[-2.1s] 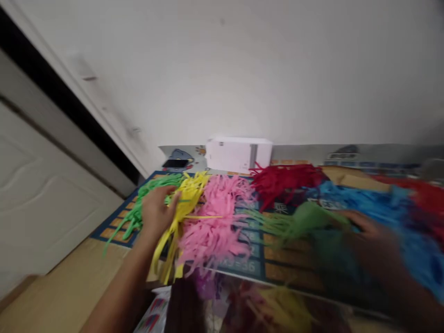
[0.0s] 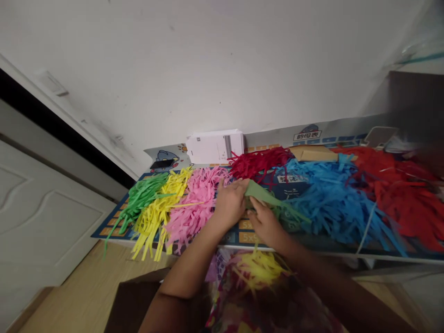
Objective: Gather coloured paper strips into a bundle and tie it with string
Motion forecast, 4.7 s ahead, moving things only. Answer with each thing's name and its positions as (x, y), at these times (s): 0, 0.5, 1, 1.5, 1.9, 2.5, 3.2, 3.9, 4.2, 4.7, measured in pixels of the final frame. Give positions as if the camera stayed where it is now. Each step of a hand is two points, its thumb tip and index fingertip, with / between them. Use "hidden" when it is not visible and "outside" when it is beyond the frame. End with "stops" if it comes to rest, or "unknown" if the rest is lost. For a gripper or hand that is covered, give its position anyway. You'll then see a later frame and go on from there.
light green fringed paper: (259, 195) (265, 196) (286, 219) (280, 211) (277, 215) (276, 216) (278, 210) (276, 208) (272, 210) (273, 216)
left hand: (238, 196)/(250, 182) (229, 211)/(242, 196) (264, 228)/(267, 220) (261, 220)/(266, 221) (261, 211)/(261, 213) (262, 211)/(260, 211) (275, 217)/(268, 216) (266, 221)/(273, 205) (257, 211)/(262, 208) (263, 223)/(266, 222)

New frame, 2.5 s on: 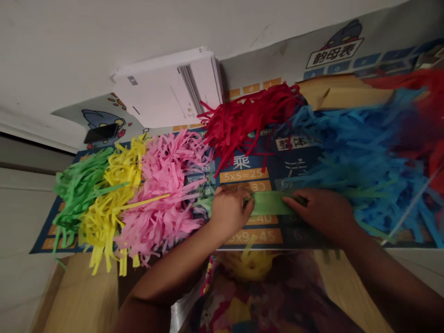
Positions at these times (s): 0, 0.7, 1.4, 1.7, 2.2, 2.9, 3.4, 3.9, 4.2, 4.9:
light green fringed paper: (269, 203) (274, 198) (272, 205) (266, 206) (266, 211) (262, 206) (264, 206) (259, 206) (255, 206) (259, 204)
left hand: (250, 199)/(248, 198) (269, 211)/(259, 206) (259, 231)/(269, 207) (244, 208)/(250, 200) (253, 221)/(256, 217) (241, 208)/(239, 211) (246, 209)/(249, 208) (249, 211)/(249, 208) (249, 212)/(250, 203) (243, 210)/(243, 209)
right hand: (283, 196)/(296, 206) (284, 203)/(284, 202) (287, 204)/(283, 205) (290, 210)/(285, 212) (288, 213)/(282, 215) (278, 198)/(293, 204) (279, 199)/(283, 201) (267, 211)/(269, 209) (262, 207)/(263, 206) (276, 199)/(279, 201)

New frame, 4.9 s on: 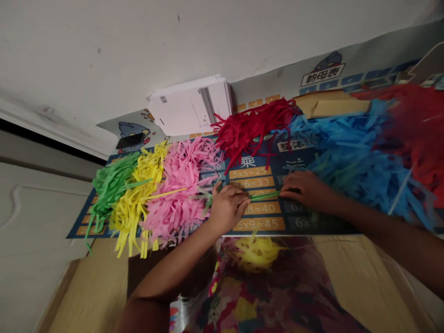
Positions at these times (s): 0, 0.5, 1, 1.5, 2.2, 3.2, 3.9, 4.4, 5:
light green fringed paper: (264, 195) (264, 196) (265, 195) (262, 193) (263, 188) (253, 267) (230, 241) (237, 248) (254, 248)
small gold twist tie: hidden hidden hidden hidden hidden hidden hidden (274, 145) (259, 200)
left hand: (249, 199)/(249, 200) (249, 196)/(246, 198) (260, 200)/(257, 197) (252, 197)/(252, 195) (259, 197)/(258, 197) (258, 230)/(266, 228) (228, 197)/(229, 202) (237, 200)/(238, 203) (259, 208)/(258, 213)
right hand: (278, 191)/(281, 194) (278, 190)/(284, 191) (270, 191)/(274, 196) (272, 190)/(274, 193) (267, 193)/(270, 197) (261, 225)/(268, 221) (273, 140)/(273, 143) (276, 150)/(275, 153) (261, 193)/(254, 191)

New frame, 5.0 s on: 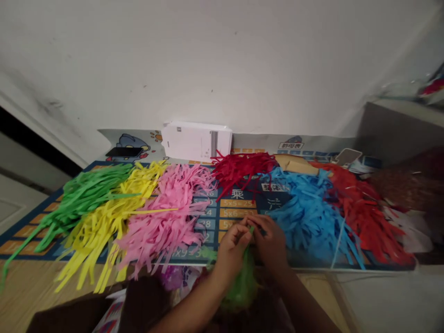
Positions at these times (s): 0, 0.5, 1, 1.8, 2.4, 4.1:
light green fringed paper: (243, 273) (238, 270) (239, 264) (233, 266) (226, 259) hidden
white string: (338, 243) (338, 243) (338, 243) (338, 243) (338, 243) (354, 228)
small gold twist tie: (250, 227) (252, 224) (253, 228) (256, 232) (260, 231) hidden
left hand: (252, 231)/(249, 238) (247, 223)/(246, 227) (250, 230)/(256, 228) (257, 237)/(261, 232) (255, 233)/(261, 234) unknown
right hand: (252, 220)/(246, 219) (261, 223)/(258, 224) (256, 232)/(256, 230) (259, 235)/(258, 235) (264, 232)/(262, 228) outside

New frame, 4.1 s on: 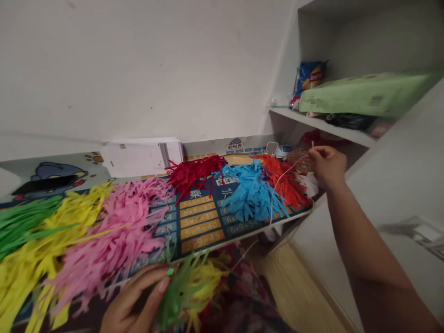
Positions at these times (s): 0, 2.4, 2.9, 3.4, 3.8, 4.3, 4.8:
light green fringed paper: hidden (177, 291) (189, 291) (230, 298) outside outside outside
multicoloured paper tassel bundle: (205, 289) (205, 289) (205, 289) (251, 304) (230, 314) outside outside
white string: (273, 192) (228, 300) outside outside outside outside (307, 289)

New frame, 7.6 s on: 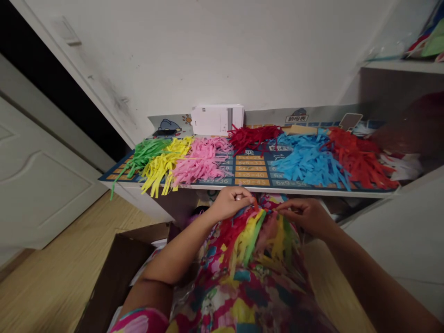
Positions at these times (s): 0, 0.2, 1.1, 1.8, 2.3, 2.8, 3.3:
light green fringed paper: (253, 238) (254, 241) (256, 228) hidden hidden hidden hidden
multicoloured paper tassel bundle: (257, 237) (258, 239) (259, 225) (257, 235) (265, 246) (255, 251) (260, 261)
white string: (271, 209) (270, 206) (266, 190) hidden hidden hidden hidden
left hand: (258, 199)/(253, 205) (251, 186)/(249, 196) (242, 177)/(247, 175) (282, 269)/(290, 257) (276, 226)/(273, 201) (267, 226)/(262, 222) (274, 234)/(262, 216)
right hand: (277, 211)/(274, 213) (275, 212)/(273, 214) (275, 189)/(289, 198) (269, 203)/(277, 216) (269, 209)/(276, 219) (266, 215)/(266, 220) (267, 211)/(266, 215)

